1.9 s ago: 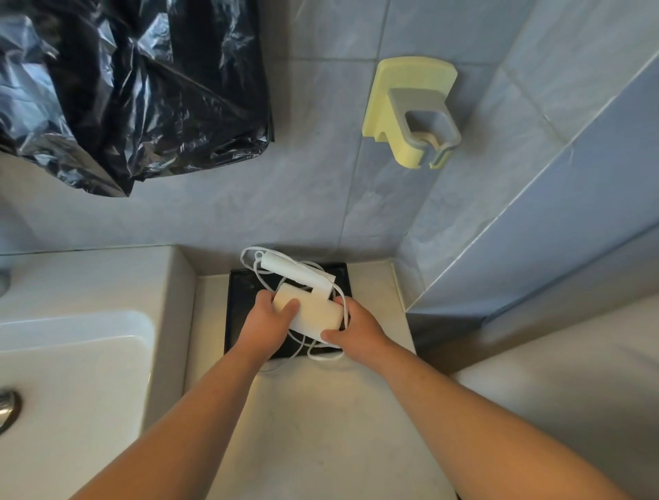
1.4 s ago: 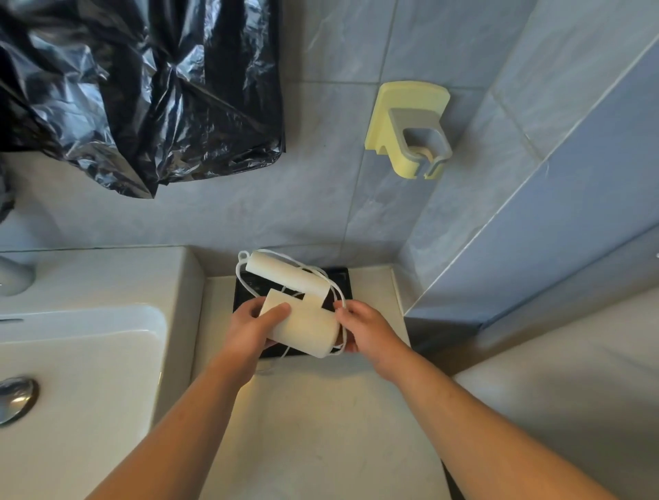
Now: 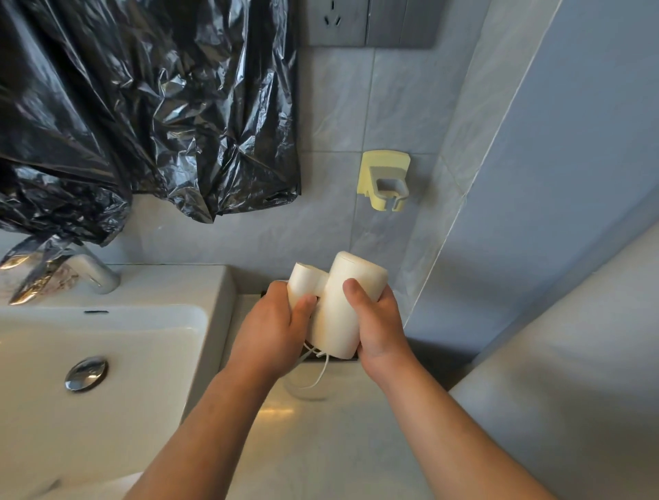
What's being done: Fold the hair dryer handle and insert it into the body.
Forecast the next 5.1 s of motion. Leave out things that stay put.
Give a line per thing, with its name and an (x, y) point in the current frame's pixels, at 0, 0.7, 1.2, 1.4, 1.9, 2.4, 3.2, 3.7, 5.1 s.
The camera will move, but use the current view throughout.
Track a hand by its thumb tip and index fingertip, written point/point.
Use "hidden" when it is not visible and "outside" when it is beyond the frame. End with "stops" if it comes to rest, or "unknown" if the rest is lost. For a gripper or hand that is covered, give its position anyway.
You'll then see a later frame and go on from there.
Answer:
white folding hair dryer with cord: (338, 306) (338, 297) (346, 289) (333, 290) (315, 270) (277, 262) (248, 274) (254, 289) (239, 275)
left hand: (308, 289)/(295, 302) (304, 307)/(287, 311) (319, 300)/(301, 308) (318, 320)/(296, 319) (298, 310)/(286, 312) (255, 233)/(254, 224) (230, 269)/(234, 279) (239, 291)/(250, 298) (249, 286)/(298, 294)
right hand: (341, 285)/(346, 275) (342, 275)/(348, 261) (345, 254)/(356, 261) (319, 271)/(345, 259) (343, 253)/(340, 256) (340, 235)/(330, 242) (341, 251)/(352, 229) (324, 200)/(308, 220) (262, 278)/(273, 258)

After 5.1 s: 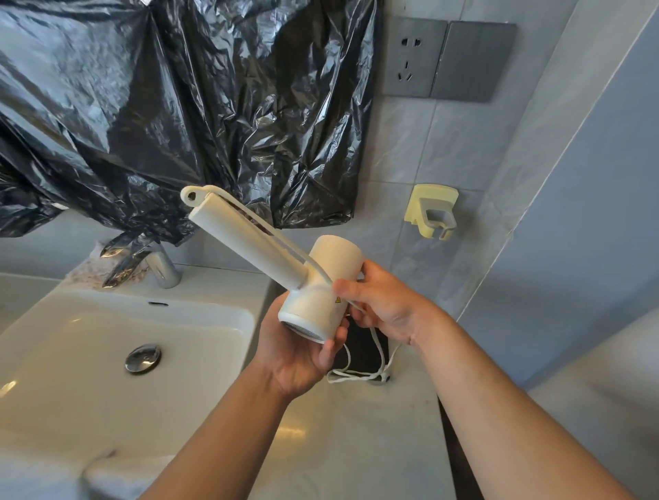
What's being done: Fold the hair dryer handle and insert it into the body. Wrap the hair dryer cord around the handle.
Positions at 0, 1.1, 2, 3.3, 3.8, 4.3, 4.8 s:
white folding hair dryer with cord: (309, 280) (332, 289) (334, 249) (391, 290) (369, 318) (301, 375) (306, 412)
left hand: (320, 290)/(358, 303) (300, 293)/(304, 252) (315, 268)/(300, 257) (368, 303)/(403, 341) (341, 338)/(387, 382) (270, 392)/(321, 447) (304, 476)/(289, 429)
right hand: (330, 285)/(334, 270) (342, 274)/(354, 264) (365, 232)/(371, 234) (395, 313)/(392, 309) (376, 343)/(375, 339) (311, 396)/(297, 395) (307, 425)/(303, 405)

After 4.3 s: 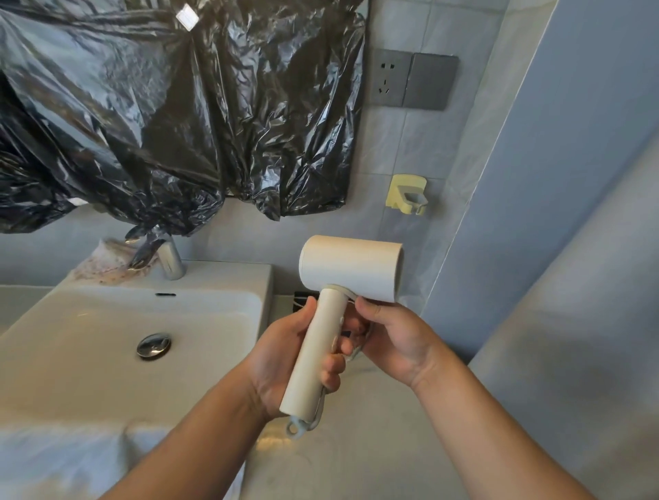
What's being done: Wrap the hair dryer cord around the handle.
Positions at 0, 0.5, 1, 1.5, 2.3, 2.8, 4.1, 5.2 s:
white folding hair dryer with cord: (341, 285) (331, 342) (341, 419) (312, 491) outside outside outside outside
left hand: (322, 295)/(362, 329) (338, 381)/(319, 357) (318, 467)/(314, 422) outside outside outside outside outside/(308, 480)
right hand: (349, 299)/(336, 305) (331, 357)/(325, 343) (336, 442)/(340, 443) outside outside outside outside outside

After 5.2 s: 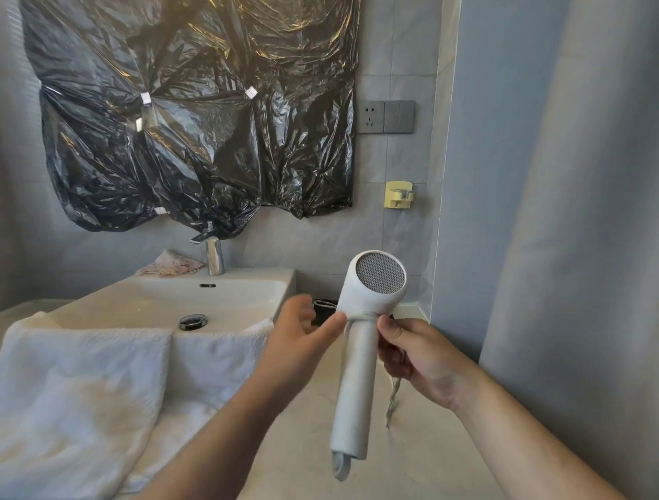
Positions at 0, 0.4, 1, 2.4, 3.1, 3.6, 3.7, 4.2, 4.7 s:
white folding hair dryer with cord: (367, 304) (359, 328) (359, 310) (312, 292) (332, 304) (338, 305) (340, 306) (347, 305) (350, 313)
left hand: (349, 313)/(322, 301) (371, 349)/(385, 299) (390, 351)/(372, 294) (337, 296)/(296, 278) (345, 317)/(316, 283) (355, 336)/(319, 269) (357, 344)/(318, 272) (359, 340)/(331, 269) (360, 349)/(339, 272)
right hand: (375, 321)/(369, 341) (370, 343)/(377, 360) (383, 309)/(354, 335) (356, 322)/(362, 336) (363, 323)/(360, 334) (367, 310)/(380, 315) (366, 312)/(382, 316) (370, 316)/(379, 321) (371, 331)/(357, 329)

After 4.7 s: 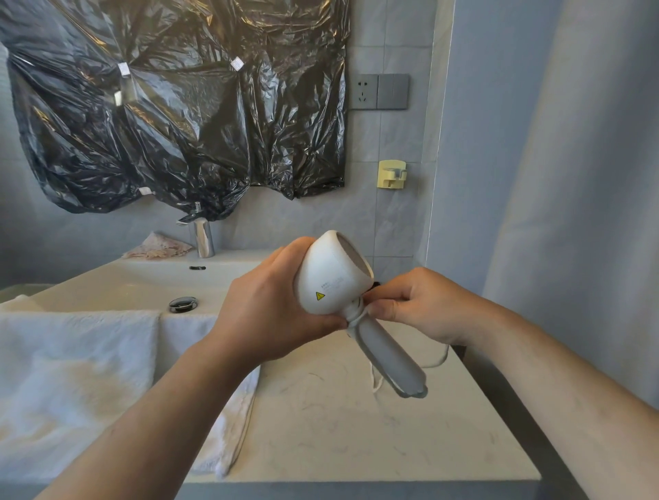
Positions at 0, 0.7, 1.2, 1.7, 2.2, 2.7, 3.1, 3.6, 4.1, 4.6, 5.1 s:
white folding hair dryer with cord: (340, 291) (338, 291) (335, 296) (336, 297) (325, 293) (311, 279) (301, 268) (302, 274) (321, 279) (330, 292) (332, 290)
left hand: (349, 326)/(328, 249) (355, 319)/(321, 257) (352, 296)/(330, 275) (368, 291)/(322, 268) (359, 281)/(307, 268) (343, 273)/(291, 251) (336, 258)/(280, 238) (335, 279)/(289, 249) (341, 300)/(307, 244) (350, 322)/(321, 256) (356, 329)/(315, 238)
right hand: (361, 308)/(347, 307) (365, 292)/(374, 302) (360, 286)/(363, 279) (361, 296)/(363, 281) (352, 308)/(340, 307) (347, 317)/(341, 335) (340, 311)/(345, 333) (346, 307)/(349, 324) (359, 296)/(354, 305) (363, 305)/(362, 311) (357, 299)/(369, 299)

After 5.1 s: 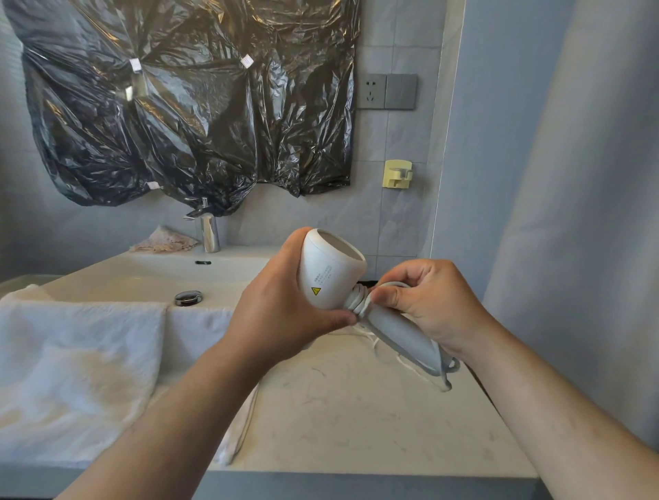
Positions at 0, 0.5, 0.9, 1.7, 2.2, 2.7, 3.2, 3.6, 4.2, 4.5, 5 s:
white folding hair dryer with cord: (338, 286) (332, 293) (340, 295) (331, 309) (322, 299) (305, 281) (316, 288) (323, 283) (330, 282) (336, 278) (329, 281)
left hand: (361, 324)/(323, 234) (361, 313)/(321, 244) (352, 318)/(337, 247) (341, 303)/(329, 264) (330, 276)/(313, 272) (326, 270)/(290, 254) (339, 292)/(310, 251) (361, 322)/(286, 224) (348, 312)/(304, 217) (346, 304)/(315, 219) (341, 306)/(328, 224)
right hand: (362, 294)/(374, 294) (371, 299)/(374, 298) (356, 315)/(365, 316) (365, 300)/(358, 300) (354, 311)/(353, 308) (335, 311)/(357, 331) (352, 299)/(361, 310) (355, 290)/(359, 302) (353, 306)/(363, 307) (354, 302)/(360, 304) (354, 316)/(356, 311)

